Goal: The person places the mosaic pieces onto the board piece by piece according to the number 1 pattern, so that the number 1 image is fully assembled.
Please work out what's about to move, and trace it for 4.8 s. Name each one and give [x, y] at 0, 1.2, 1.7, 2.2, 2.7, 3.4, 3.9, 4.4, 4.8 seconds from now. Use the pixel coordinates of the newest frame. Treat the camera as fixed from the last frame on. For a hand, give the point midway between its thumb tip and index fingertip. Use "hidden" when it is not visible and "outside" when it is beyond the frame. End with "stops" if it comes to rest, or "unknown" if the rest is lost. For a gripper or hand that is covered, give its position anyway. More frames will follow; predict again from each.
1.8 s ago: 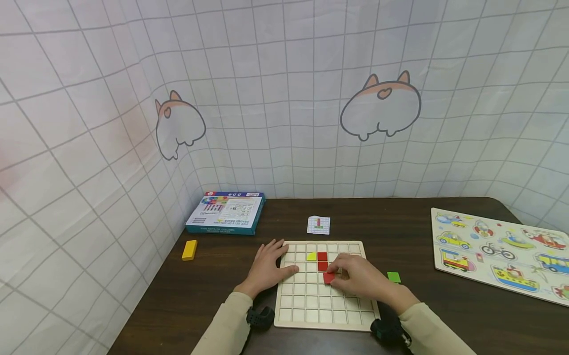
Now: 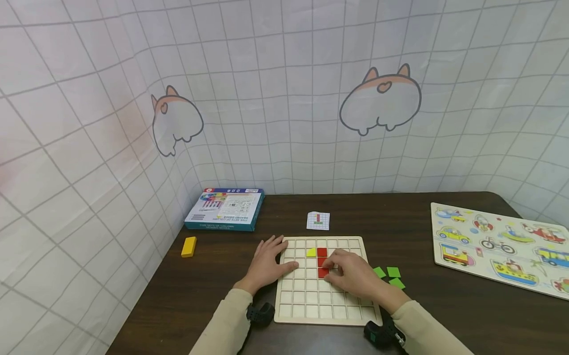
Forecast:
green square tile: [380, 272] [380, 272] [380, 272] [378, 272] [376, 269] [368, 257] [358, 258] [341, 263] [334, 268]
right hand: [322, 270] [370, 251] [374, 259] [372, 267] [371, 266] [363, 254] [354, 255] [338, 262] [330, 268]

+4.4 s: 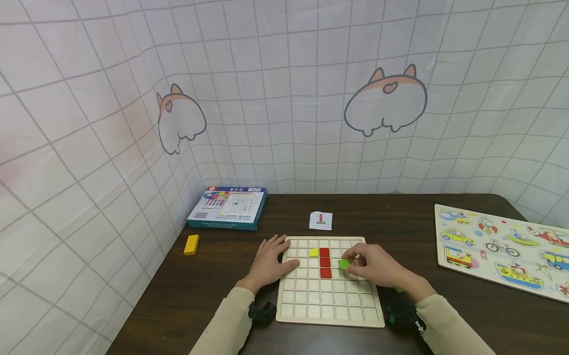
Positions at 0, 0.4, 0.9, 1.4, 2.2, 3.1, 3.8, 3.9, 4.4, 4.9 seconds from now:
green square tile: [344, 263] [336, 268] [325, 272] [317, 281] [314, 284] stops
right hand: [341, 263] [333, 268] [322, 272] [314, 278] [312, 281] [311, 281] [329, 272] [334, 266] [359, 251] [371, 249]

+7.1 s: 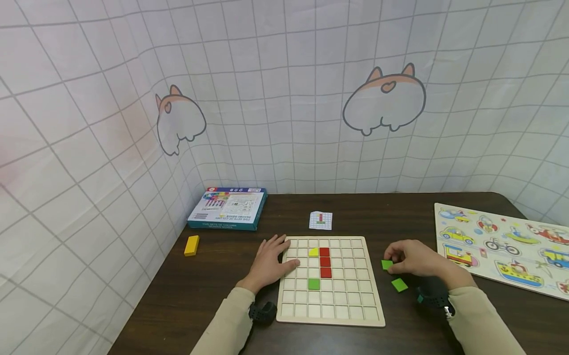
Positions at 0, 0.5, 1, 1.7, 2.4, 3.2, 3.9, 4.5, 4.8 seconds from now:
green square tile: [388, 264] [384, 261] [375, 259] [365, 261] [352, 265] [337, 275] [328, 281] stops
right hand: [381, 263] [377, 259] [369, 255] [360, 257] [348, 263] [333, 273] [325, 278] stops

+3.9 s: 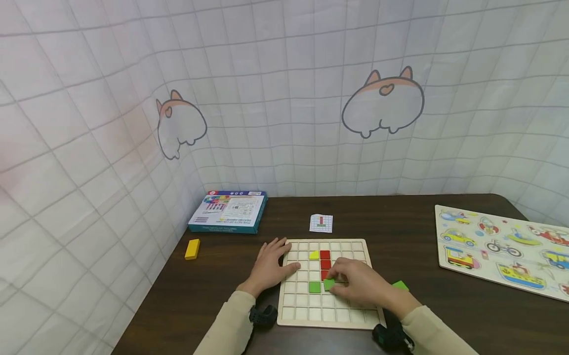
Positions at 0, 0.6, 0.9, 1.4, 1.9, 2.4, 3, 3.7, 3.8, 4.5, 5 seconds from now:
right hand: [325, 280] [325, 281] [324, 283] [325, 284] [325, 284] [329, 281] [355, 264] [375, 262] [378, 263] [394, 277] [391, 279]

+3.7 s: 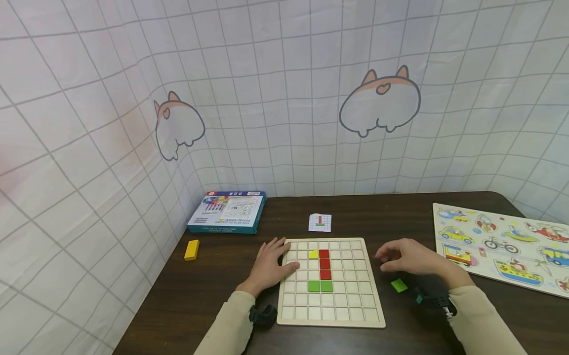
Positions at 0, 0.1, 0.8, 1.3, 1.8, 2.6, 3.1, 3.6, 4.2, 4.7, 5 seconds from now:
green square tile: [399, 285] [399, 285] [399, 284] [396, 281] [388, 272] [382, 265] [369, 256] [354, 264] [343, 273] [340, 280] [339, 281]
right hand: [374, 260] [376, 262] [393, 276] [390, 278] [383, 270] [377, 263] [365, 254] [350, 263] [340, 270] [336, 276] [335, 278]

